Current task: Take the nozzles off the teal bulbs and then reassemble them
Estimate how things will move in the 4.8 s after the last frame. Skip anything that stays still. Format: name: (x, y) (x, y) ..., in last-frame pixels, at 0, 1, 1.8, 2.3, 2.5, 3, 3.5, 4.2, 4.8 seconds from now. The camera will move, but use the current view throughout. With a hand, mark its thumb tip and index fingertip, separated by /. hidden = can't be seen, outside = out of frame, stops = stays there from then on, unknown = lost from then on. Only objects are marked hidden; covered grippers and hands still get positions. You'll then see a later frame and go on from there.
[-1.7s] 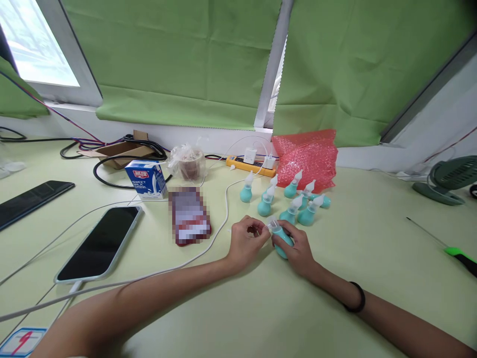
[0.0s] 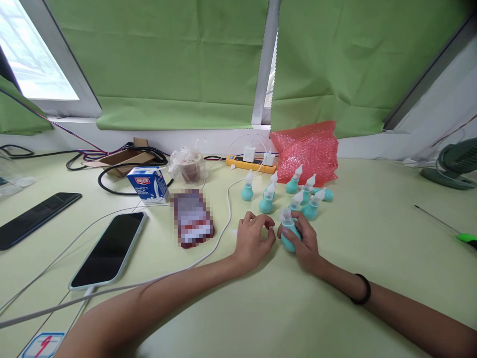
teal bulb: (290, 236) (285, 240) (282, 248) (281, 246) (280, 246) (287, 236) (282, 226) (276, 223) (278, 222)
clear nozzle collar: (285, 216) (272, 230) (266, 239) (263, 232) (262, 229) (259, 222) (264, 224) (263, 224) hidden
left hand: (269, 232)/(275, 230) (276, 232)/(270, 219) (277, 233)/(263, 248) (275, 229)/(263, 245) (272, 229)/(260, 243) (265, 217)/(264, 225) (262, 228)/(274, 218) (257, 233)/(272, 223) (268, 235)/(279, 229)
right hand: (283, 229)/(283, 220) (275, 239)/(272, 237) (274, 246)/(273, 249) (274, 245)/(274, 250) (273, 247)/(275, 252) (282, 238)/(279, 238) (280, 225)/(275, 217) (277, 223)/(274, 213) (288, 225)/(291, 215)

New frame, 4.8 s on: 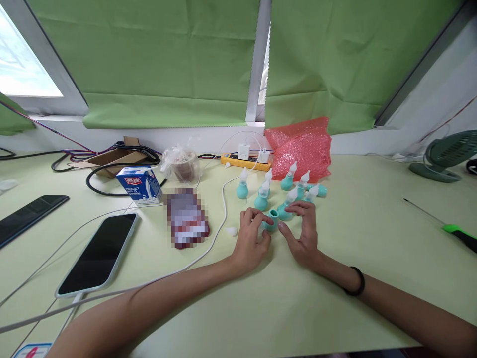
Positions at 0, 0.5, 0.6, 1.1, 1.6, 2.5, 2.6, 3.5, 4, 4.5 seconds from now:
teal bulb: (271, 221) (271, 221) (271, 221) (271, 221) (271, 221) (277, 205) (278, 204) (280, 212) stops
teal bulb: (285, 211) (285, 211) (285, 211) (286, 211) (285, 216) (292, 209) (292, 210) (293, 216) (294, 217) (298, 220)
white nozzle tip: (292, 195) (292, 195) (292, 195) (295, 194) (295, 200) (299, 190) (297, 190) (298, 194) (298, 195) (306, 199)
left hand: (262, 233)/(273, 226) (264, 234)/(275, 228) (264, 234)/(275, 229) (266, 235)/(275, 231) (268, 238)/(279, 236) (252, 225)/(254, 229) (252, 224)/(253, 228) (236, 222)/(244, 219) (239, 202)/(243, 204) (244, 199)/(248, 203)
right hand: (282, 222)/(284, 212) (283, 211)/(285, 196) (283, 210)/(287, 195) (280, 209)/(277, 199) (274, 217)/(276, 209) (277, 204)/(278, 196) (278, 204)/(278, 195) (279, 210)/(277, 201) (280, 212)/(277, 205) (283, 215)/(281, 208)

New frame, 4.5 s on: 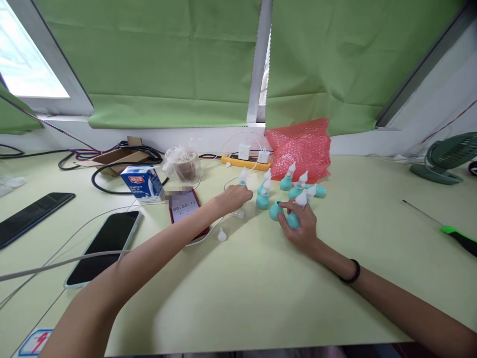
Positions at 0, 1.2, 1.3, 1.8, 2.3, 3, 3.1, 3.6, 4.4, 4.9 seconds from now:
teal bulb: (293, 219) (276, 258) (278, 263) (274, 259) (281, 243) (273, 257) (272, 257) (276, 252) (277, 251) (277, 246)
white nozzle tip: (301, 199) (263, 239) (254, 246) (248, 237) (245, 222) hidden hidden hidden hidden hidden
clear nozzle collar: hidden hidden (267, 256) (258, 249) (271, 234) (266, 237) (266, 237) (272, 232) (272, 233) (273, 226)
left hand: (243, 198)/(247, 203) (269, 247)/(265, 243) (267, 241)/(268, 248) (254, 226)/(247, 249) (250, 224)/(253, 220) (263, 242)/(259, 244) (262, 241)/(261, 245) (262, 240)/(265, 231) (264, 237)/(266, 240) (258, 231)/(258, 233)
right hand: (280, 214)/(279, 207) (271, 260)/(265, 247) (267, 262)/(265, 244) (260, 262)/(266, 260) (267, 243)/(267, 238) (266, 248)/(264, 250) (266, 248)/(264, 250) (266, 241)/(277, 245) (266, 242)/(277, 245) (268, 236)/(280, 240)

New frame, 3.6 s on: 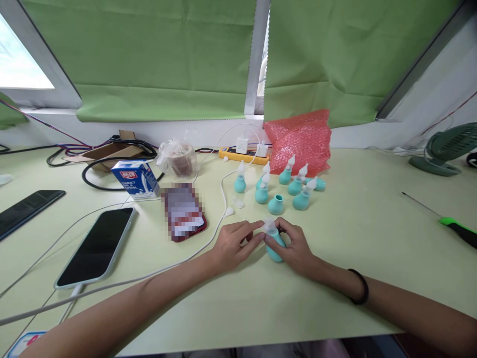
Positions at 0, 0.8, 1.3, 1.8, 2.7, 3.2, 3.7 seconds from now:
teal bulb: (275, 247) (276, 246) (276, 241) (276, 239) (274, 256) (274, 264) (276, 225)
clear nozzle collar: (271, 227) (271, 228) (272, 221) (273, 219) (261, 228) (252, 234) hidden
left hand: (261, 235)/(264, 226) (263, 232)/(265, 235) (256, 226)/(257, 228) (250, 218)/(252, 221) (270, 238)/(250, 256) (262, 223)/(245, 246) (252, 218)/(247, 211)
right hand: (265, 236)/(276, 240) (265, 237)/(276, 240) (267, 231)/(279, 235) (267, 229)/(278, 232) (260, 260)/(263, 258) (263, 264)/(265, 262) (273, 220)/(271, 216)

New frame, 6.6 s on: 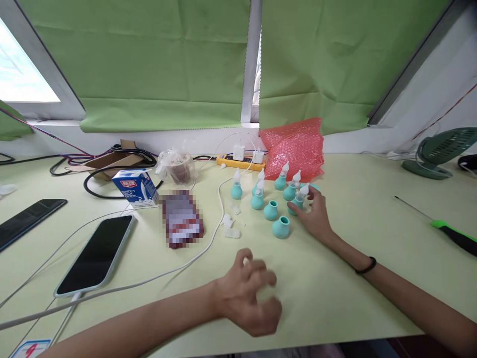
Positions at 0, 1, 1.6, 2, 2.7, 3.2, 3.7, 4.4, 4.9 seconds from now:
teal bulb: (296, 205) (277, 264) (275, 266) (275, 274) (273, 272) (274, 273) (274, 275) (275, 259) (272, 271)
white nozzle tip: (305, 190) (243, 235) (254, 214) stops
clear nozzle collar: (300, 197) (264, 256) (264, 246) (263, 248) (265, 245) (265, 245) (263, 246) (261, 251) (253, 260)
right hand: (292, 203)/(305, 189) (264, 263)/(260, 256) (265, 251)/(265, 250) (263, 250)/(266, 254) (263, 250)/(268, 251) (263, 248)/(270, 250) (262, 252)/(268, 253) (258, 261)/(266, 259) (255, 280)/(260, 277)

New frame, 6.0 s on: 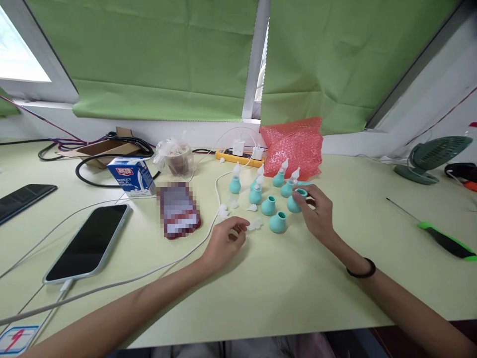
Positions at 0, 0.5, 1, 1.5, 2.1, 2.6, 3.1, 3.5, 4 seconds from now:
teal bulb: (297, 201) (287, 208) stops
teal bulb: (288, 189) (288, 189) (287, 190) (292, 242) (270, 255) (271, 260) (278, 249) (276, 252) (276, 256)
white nozzle tip: (295, 174) (295, 174) (297, 174) (281, 219) (235, 221) (243, 215) (238, 207) stops
left hand: (242, 236)/(250, 229) (255, 256)/(262, 247) (255, 256)/(259, 250) (256, 251)/(250, 249) (239, 213)/(238, 234) (239, 228)/(244, 213) (252, 239)/(261, 232) (254, 238)/(257, 239) (252, 238)/(253, 241)
right hand: (297, 194)/(294, 193) (289, 195)/(288, 189) (288, 190)/(287, 177) (284, 237)/(276, 232) (270, 265)/(251, 266) (264, 260)/(253, 251) (266, 250)/(268, 242) (268, 250)/(267, 245) (270, 253)/(267, 255)

